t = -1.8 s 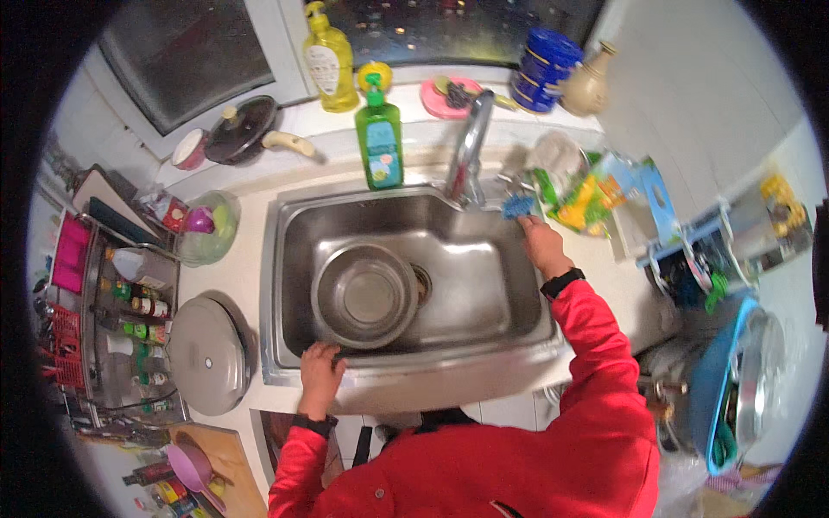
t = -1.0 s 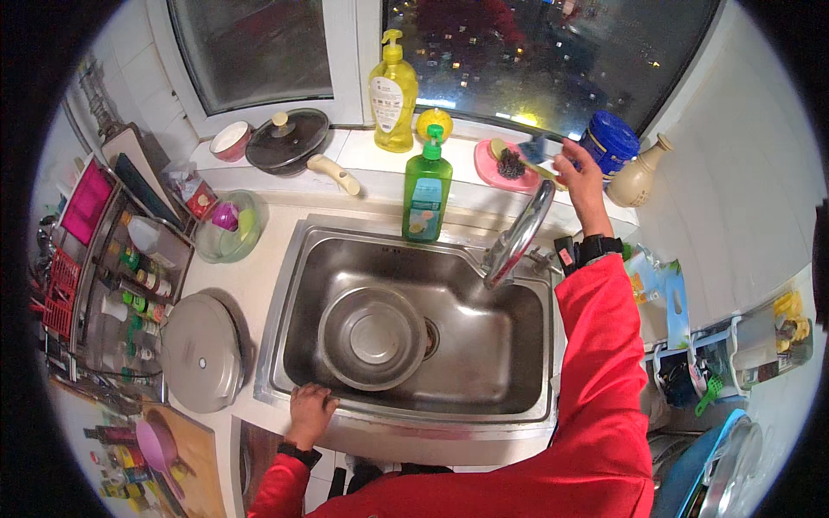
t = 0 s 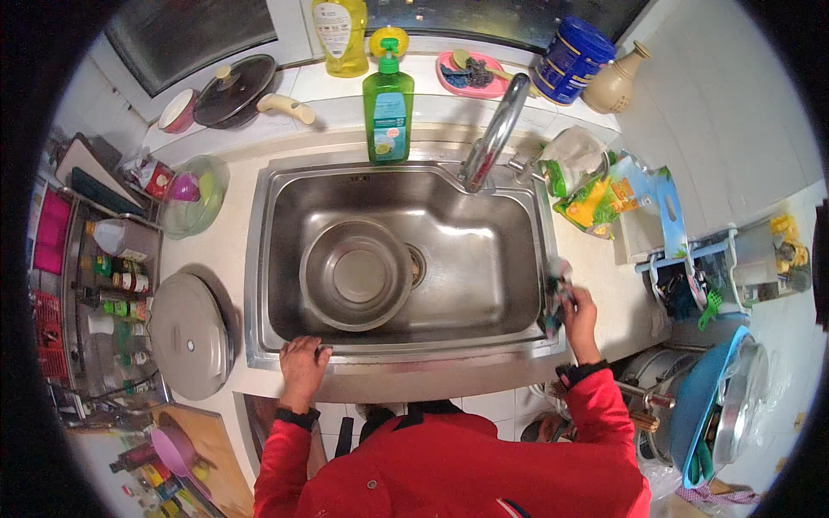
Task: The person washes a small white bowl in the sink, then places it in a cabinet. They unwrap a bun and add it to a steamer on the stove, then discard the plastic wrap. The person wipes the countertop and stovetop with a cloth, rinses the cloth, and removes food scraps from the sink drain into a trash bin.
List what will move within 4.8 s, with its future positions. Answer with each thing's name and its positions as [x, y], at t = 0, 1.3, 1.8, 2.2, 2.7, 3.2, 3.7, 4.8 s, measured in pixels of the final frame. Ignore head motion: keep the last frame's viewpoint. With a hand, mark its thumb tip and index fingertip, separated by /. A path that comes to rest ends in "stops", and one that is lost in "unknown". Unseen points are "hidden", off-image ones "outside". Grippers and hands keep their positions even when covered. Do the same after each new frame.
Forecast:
plaid cleaning cloth: [557, 295] [418, 147] [431, 146] [394, 148] [373, 186] [350, 229] outside outside
left hand: [328, 353]/[319, 342] [332, 356]/[321, 342] [332, 363]/[321, 344] [332, 364]/[321, 345] [307, 355]/[296, 340] [313, 486]/[309, 485] outside outside
right hand: [566, 302]/[566, 287] [435, 160]/[438, 138] [415, 156]/[419, 153] [380, 155]/[382, 155] [430, 150]/[436, 150] [349, 216]/[342, 221] outside outside

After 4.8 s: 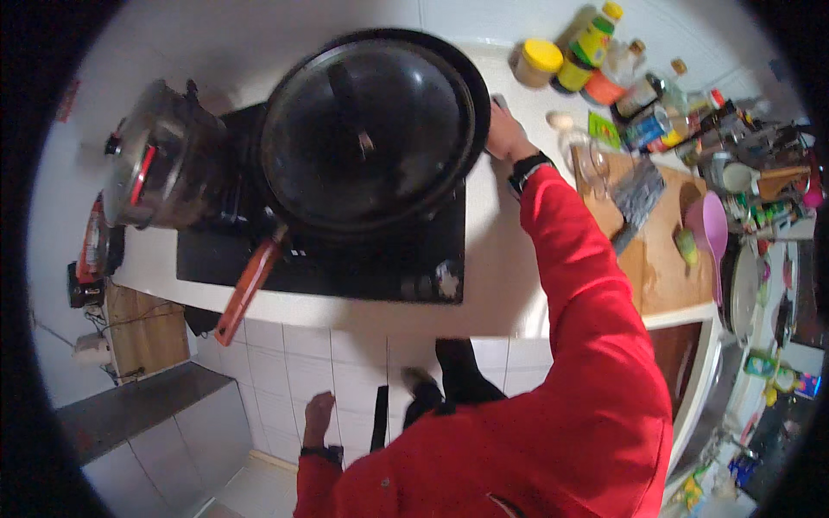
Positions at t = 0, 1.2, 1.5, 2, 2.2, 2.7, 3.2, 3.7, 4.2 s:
plaid cleaning cloth: [499, 105] [451, 282] [289, 286] [157, 278] [135, 279] [190, 227] [142, 263] [184, 141] [230, 108]
left hand: [331, 400]/[331, 397] [258, 383]/[259, 379] [248, 375]/[249, 372] [204, 353]/[206, 351] [192, 355]/[194, 353] [200, 357]/[201, 353] [199, 354]/[200, 356] [199, 361]/[199, 361] [200, 366]/[199, 367]
right hand: [476, 127]/[468, 108] [448, 319]/[442, 296] [308, 320]/[287, 300] [170, 296]/[160, 287] [144, 292]/[137, 285] [194, 253]/[188, 228] [150, 276]/[145, 263] [183, 160]/[187, 142] [225, 131]/[230, 118]

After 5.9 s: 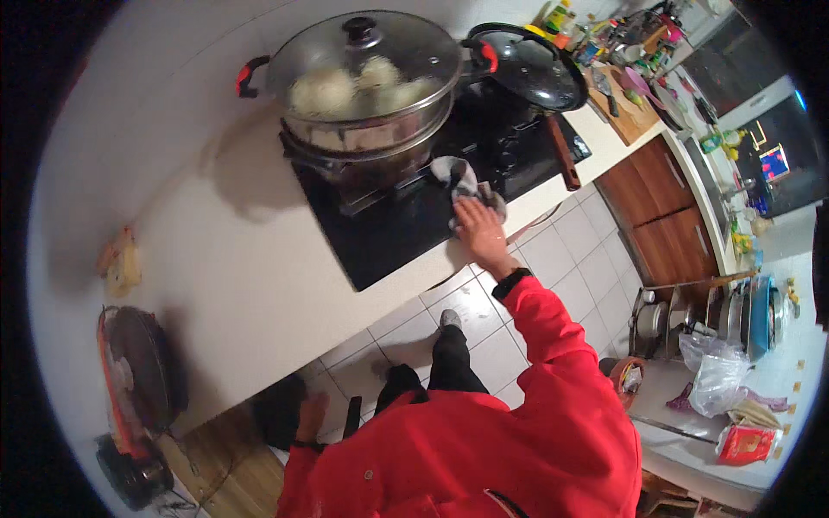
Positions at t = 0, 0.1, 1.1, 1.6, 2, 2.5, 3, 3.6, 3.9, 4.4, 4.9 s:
plaid cleaning cloth: [464, 185] [472, 186] [561, 158] [451, 103] [459, 127] [468, 153] [456, 118] [414, 85] [431, 139] [453, 144] [502, 190]
left hand: [325, 402]/[325, 399] [325, 403]/[324, 399] [351, 367]/[352, 367] [405, 263]/[401, 216] [406, 270]/[404, 222] [406, 265]/[404, 218] [405, 270]/[405, 221] [408, 271]/[404, 222] [404, 265]/[403, 218] [399, 265]/[399, 216] [400, 271]/[389, 231]
right hand: [442, 237]/[437, 211] [472, 225]/[470, 200] [564, 185]/[559, 176] [449, 110]/[454, 95] [389, 118]/[386, 100] [466, 173]/[470, 154] [421, 120]/[421, 118] [408, 107]/[409, 95] [431, 167]/[428, 148] [463, 162]/[456, 151] [508, 196]/[496, 187]

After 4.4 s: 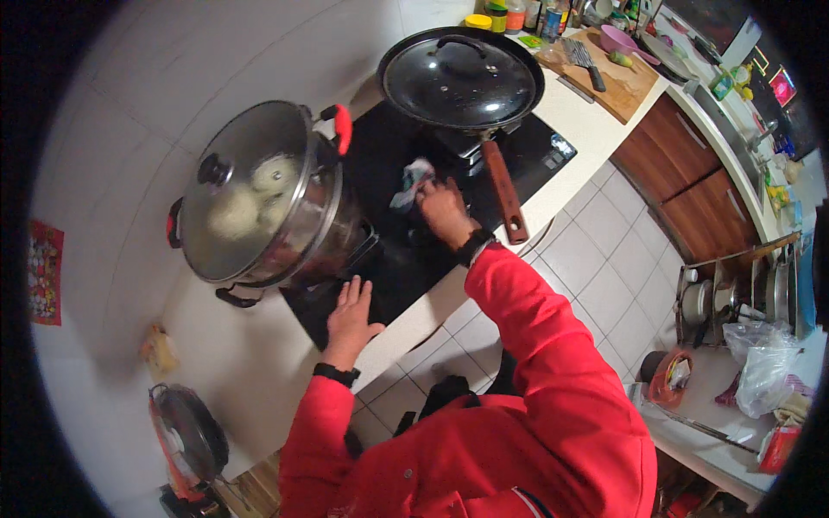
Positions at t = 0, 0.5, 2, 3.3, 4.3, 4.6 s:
plaid cleaning cloth: [414, 185] [474, 226] [496, 131] [424, 94] [492, 109] [491, 110]
left hand: [379, 328]/[368, 282] [383, 333]/[364, 297] [513, 359]/[495, 365] [593, 314]/[576, 329] [582, 326]/[569, 335] [590, 337]/[578, 346]
right hand: [430, 202]/[421, 191] [483, 231]/[467, 224] [509, 129]/[498, 126] [417, 111]/[403, 112] [481, 104]/[472, 95] [481, 104]/[475, 93]

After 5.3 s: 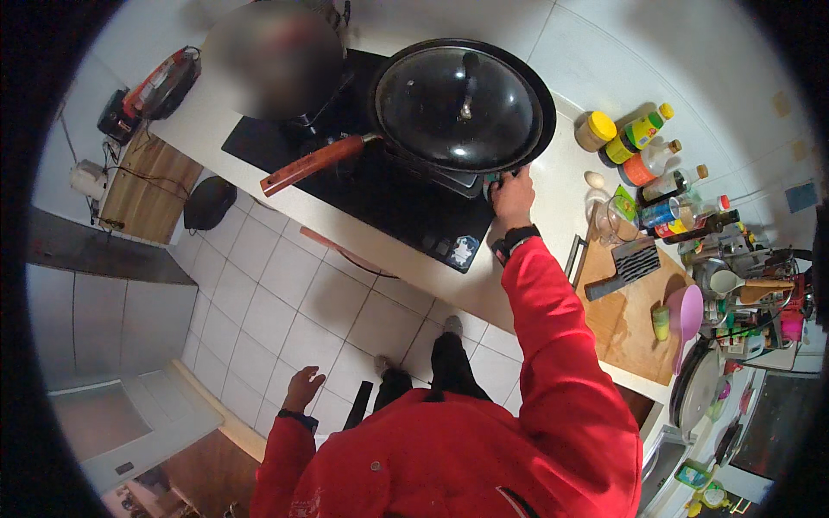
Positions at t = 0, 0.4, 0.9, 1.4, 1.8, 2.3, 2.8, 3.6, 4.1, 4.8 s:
plaid cleaning cloth: [500, 183] [530, 184] [493, 200] [491, 211] [554, 122] [509, 201] [469, 268] [415, 258] [462, 269] [462, 270]
left hand: [323, 377]/[315, 368] [322, 375]/[314, 366] [326, 373]/[319, 364] [336, 355]/[329, 347] [334, 378]/[326, 371] [327, 358]/[322, 346] [275, 385]/[277, 382] [304, 396]/[303, 387] [268, 412]/[265, 411] [282, 359]/[280, 352]
right hand: [498, 184]/[502, 171] [538, 191]/[533, 178] [506, 210]/[498, 197] [506, 222]/[491, 215] [560, 132]/[559, 119] [517, 222]/[509, 206] [497, 280]/[481, 266] [416, 276]/[407, 262] [457, 285]/[463, 271] [467, 294]/[467, 274]

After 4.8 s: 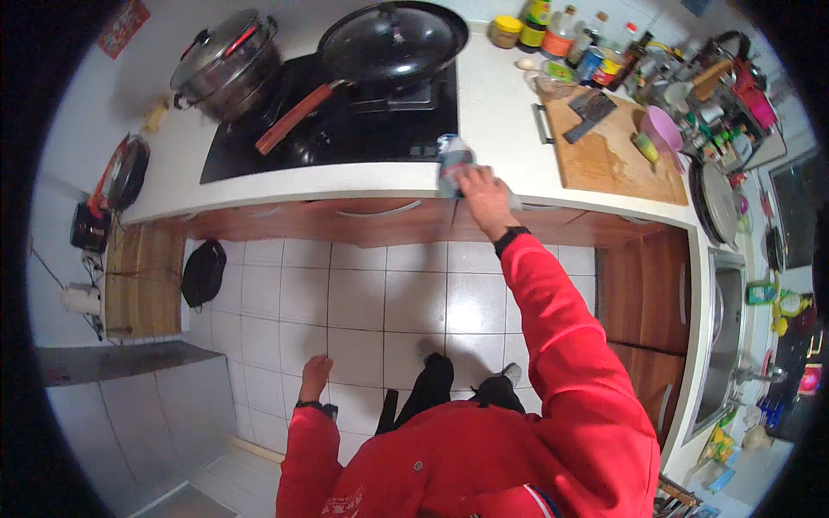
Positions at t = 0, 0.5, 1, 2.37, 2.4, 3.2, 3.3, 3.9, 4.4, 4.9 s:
plaid cleaning cloth: [455, 167] [609, 364] [678, 407] [699, 393] [705, 388] [688, 457] stops
left hand: [330, 362]/[325, 357] [514, 321]/[513, 305] [674, 402]/[683, 393] [708, 331]/[711, 330] [710, 336]/[714, 335] [710, 338]/[711, 333] [707, 336]/[708, 330] [690, 302]/[690, 291] [654, 300]/[650, 287] [707, 294]/[705, 279]
right hand: [471, 191]/[461, 174] [602, 363]/[599, 356] [667, 401]/[675, 393] [692, 402]/[693, 402] [698, 393]/[698, 394] [676, 465]/[679, 466] [681, 462]/[685, 463] [692, 371]/[693, 363] [686, 340]/[685, 341] [699, 341]/[693, 340]

